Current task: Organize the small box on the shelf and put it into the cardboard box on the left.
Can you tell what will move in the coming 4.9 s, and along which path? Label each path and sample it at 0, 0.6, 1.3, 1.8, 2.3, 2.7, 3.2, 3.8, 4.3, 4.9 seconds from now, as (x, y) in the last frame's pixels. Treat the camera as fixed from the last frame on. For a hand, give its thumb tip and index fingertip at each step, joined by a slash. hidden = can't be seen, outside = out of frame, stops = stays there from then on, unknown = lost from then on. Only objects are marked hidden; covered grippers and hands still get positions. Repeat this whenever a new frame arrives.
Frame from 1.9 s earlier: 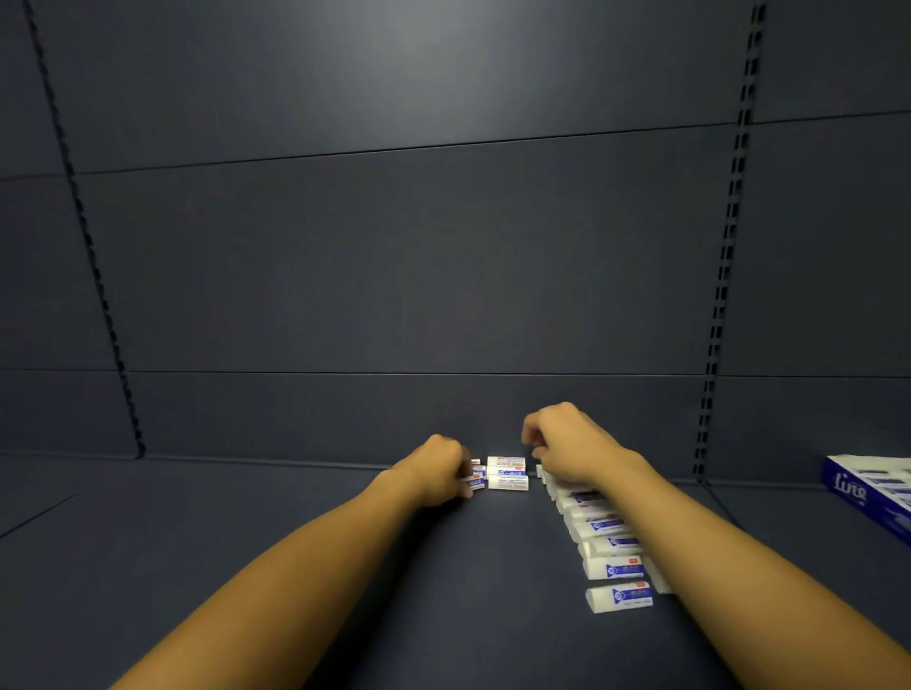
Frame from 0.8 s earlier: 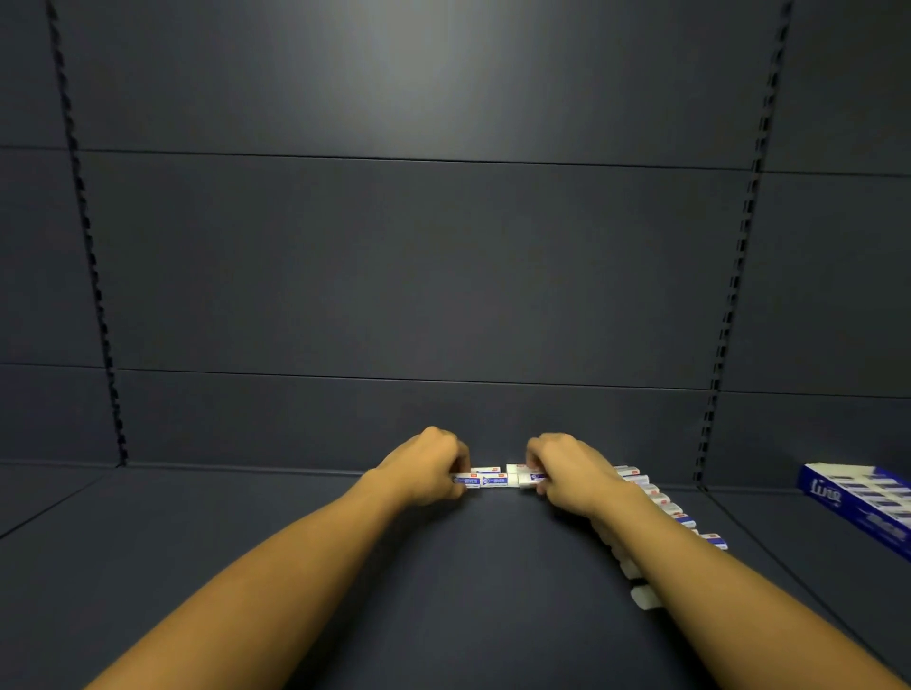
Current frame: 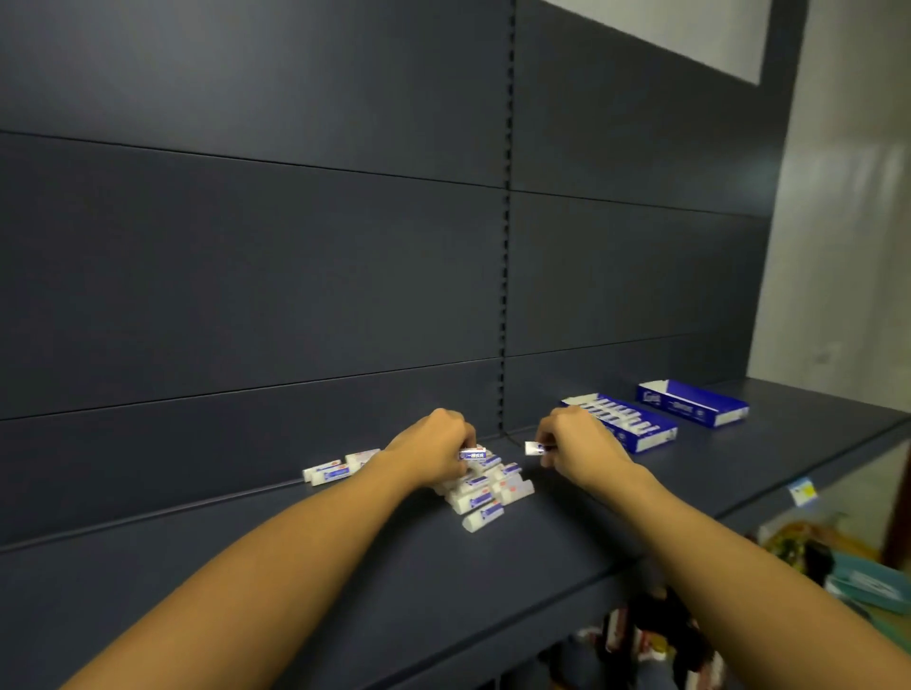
small white and blue box: (473, 454) (634, 456) (688, 419) (656, 391) (631, 392) (632, 387) (632, 393) (629, 413) stops
small white and blue box: (537, 448) (721, 476) (780, 437) (715, 404) (658, 398) (642, 394) (633, 394) (635, 404) (635, 408) (636, 414)
left hand: (467, 463)/(467, 452) (612, 461)/(616, 458) (683, 428)/(667, 406) (647, 401)/(640, 389) (626, 400)/(617, 391) (623, 393)/(617, 384) (624, 401)/(616, 389) (620, 416)/(615, 406) (622, 423)/(616, 414) (611, 402)/(602, 397)
right hand: (543, 457)/(540, 443) (737, 479)/(727, 472) (802, 441)/(781, 431) (735, 401)/(716, 399) (666, 401)/(652, 390) (646, 397)/(634, 388) (635, 400)/(626, 388) (637, 407)/(625, 394) (636, 412)/(624, 398) (637, 420)/(628, 407)

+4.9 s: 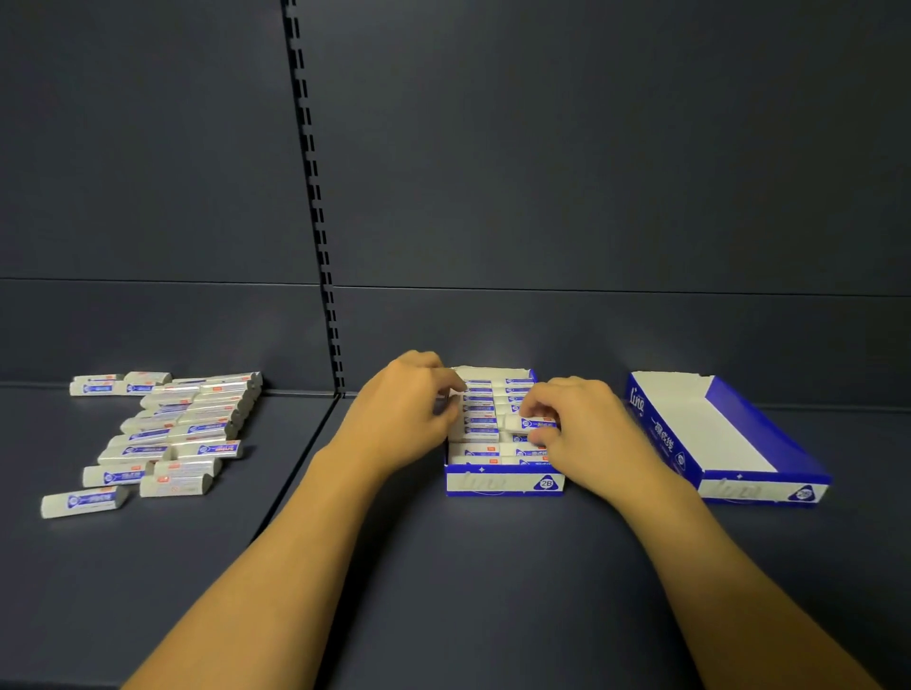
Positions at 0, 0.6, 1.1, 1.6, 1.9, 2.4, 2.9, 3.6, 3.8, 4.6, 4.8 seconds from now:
left hand: (458, 392)/(464, 379) (430, 392)/(440, 379) (398, 399)/(412, 387) (211, 419)/(219, 407) outside outside outside (26, 388)/(63, 371) (58, 383)/(85, 374) (84, 395)/(103, 380) (68, 405)/(94, 385)
right hand: (523, 435)/(522, 408) (518, 436)/(518, 418) (527, 412)/(518, 384) (405, 420)/(391, 399) (267, 458)/(257, 440) (25, 525)/(42, 492) (17, 476)/(32, 450) (110, 347)/(108, 340) (132, 350)/(127, 340) (141, 368)/(138, 365) (132, 374)/(129, 371)

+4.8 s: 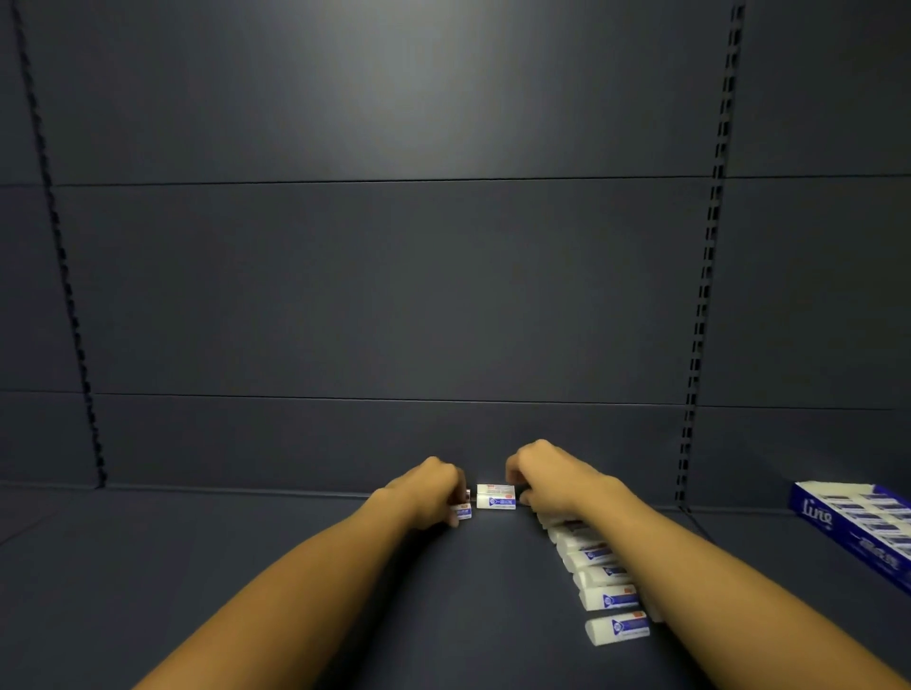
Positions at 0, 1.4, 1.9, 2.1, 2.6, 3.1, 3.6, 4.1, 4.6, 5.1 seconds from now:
small white and blue box: (461, 511) (434, 497) (537, 510) (599, 526) (856, 603) outside outside outside outside outside
small white and blue box: (495, 502) (507, 487) (639, 539) (716, 562) outside outside outside outside outside outside
left hand: (449, 519)/(458, 498) (420, 498)/(428, 494) (527, 520)/(533, 506) (590, 537)/(595, 518) (825, 602)/(837, 589) outside outside outside outside outside
right hand: (533, 490)/(519, 486) (515, 494)/(507, 485) (663, 554)/(645, 539) (741, 578)/(721, 557) outside outside outside outside outside outside

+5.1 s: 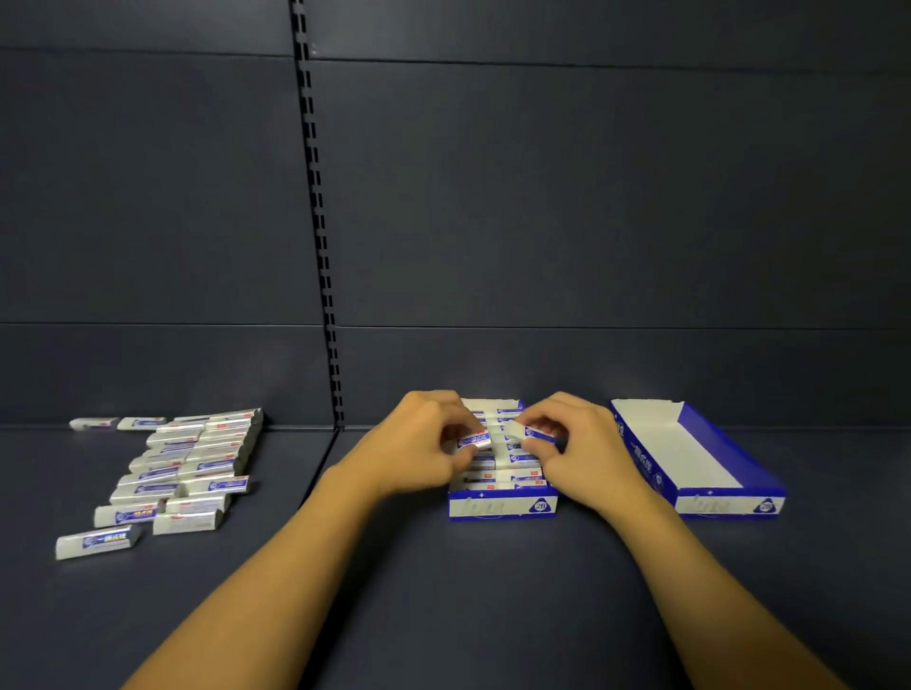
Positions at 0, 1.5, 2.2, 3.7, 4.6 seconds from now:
small white and blue box: (530, 434) (519, 465) (513, 460) hidden hidden
left hand: (473, 447)/(480, 432) (440, 420)/(445, 399) (402, 430)/(419, 400) outside outside
right hand: (521, 443)/(520, 422) (514, 473)/(515, 459) (519, 457)/(511, 450) (114, 528)/(116, 507) (45, 416)/(46, 405)

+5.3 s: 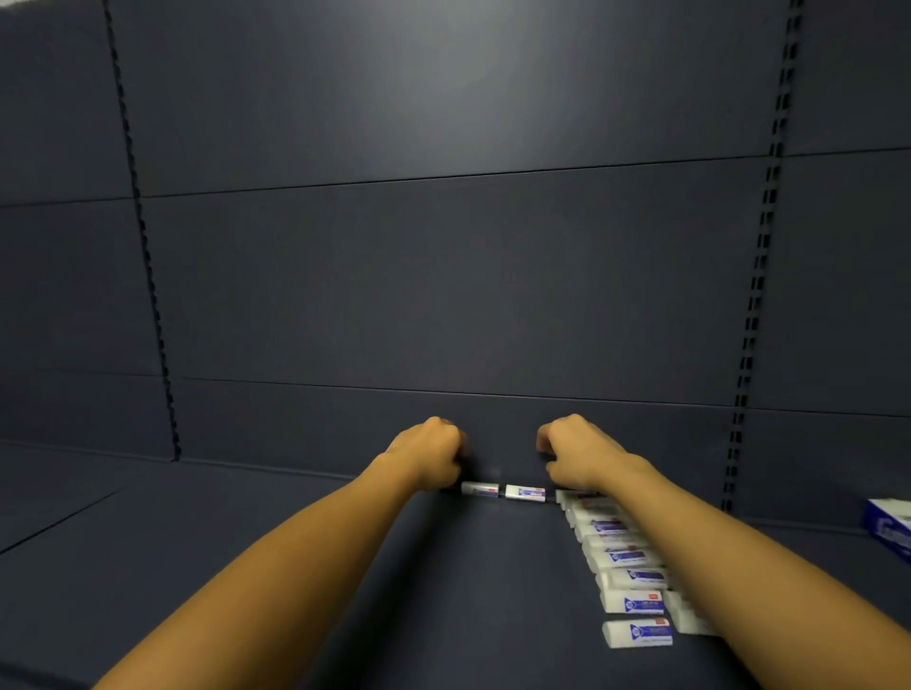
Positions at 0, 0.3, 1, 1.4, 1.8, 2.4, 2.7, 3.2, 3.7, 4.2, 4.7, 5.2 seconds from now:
small white and blue box: (480, 489) (490, 488) (487, 492) (476, 500) (458, 490) (454, 477) (488, 470) (629, 518) outside outside outside outside
small white and blue box: (525, 494) (525, 494) (521, 492) (522, 492) (521, 492) (515, 486) (551, 490) (716, 553) outside outside outside outside
left hand: (446, 462)/(459, 453) (478, 484)/(477, 475) (473, 498)/(477, 486) (463, 496)/(467, 490) (451, 508)/(453, 489) (444, 484)/(447, 474) (480, 475)/(487, 463) (623, 524)/(626, 511) outside outside outside outside
right hand: (564, 462)/(546, 457) (566, 465)/(547, 457) (536, 485)/(526, 473) (528, 502)/(527, 487) (536, 495)/(529, 488) (525, 485)/(520, 478) (563, 495)/(561, 488) (731, 565)/(724, 553) outside outside outside outside

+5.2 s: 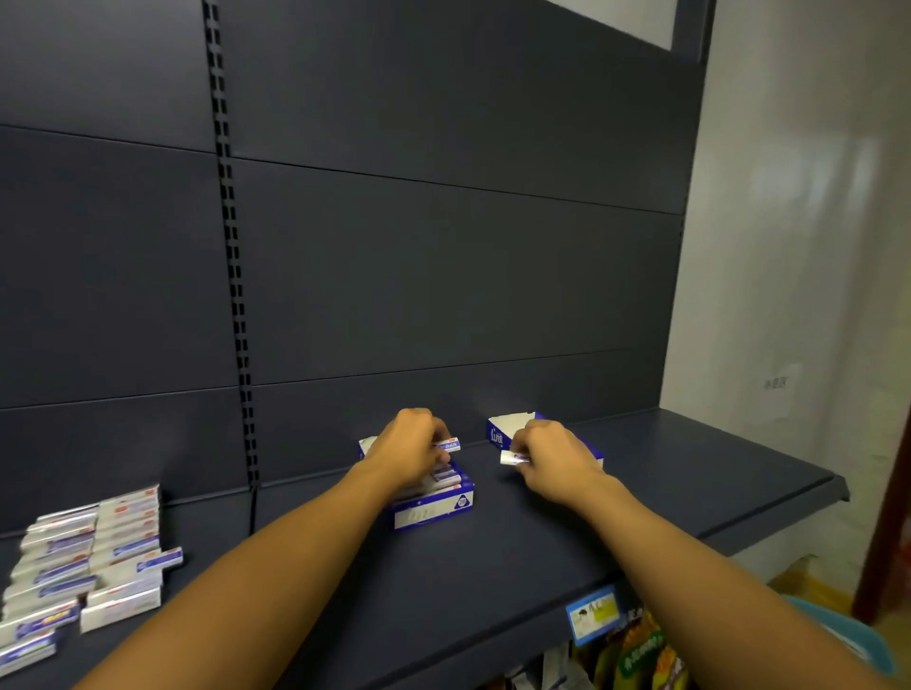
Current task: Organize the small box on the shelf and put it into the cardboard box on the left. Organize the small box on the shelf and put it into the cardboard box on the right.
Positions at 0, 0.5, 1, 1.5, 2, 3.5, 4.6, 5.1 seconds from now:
small white and blue box: (447, 445) (402, 446) (401, 462) (413, 490) (416, 495) (407, 497) hidden hidden
small white and blue box: (514, 458) (460, 451) (437, 460) (443, 466) (444, 475) (443, 486) hidden hidden
left hand: (443, 450)/(446, 436) (402, 448)/(400, 435) (399, 465)/(398, 451) (413, 493)/(413, 474) (415, 496)/(415, 481) (328, 473)/(334, 465) outside outside
right hand: (528, 459)/(516, 452) (459, 454)/(451, 441) (436, 470)/(430, 455) (441, 473)/(432, 455) (446, 481)/(442, 467) (432, 458)/(424, 444) (212, 578)/(194, 561) (165, 617)/(141, 597)

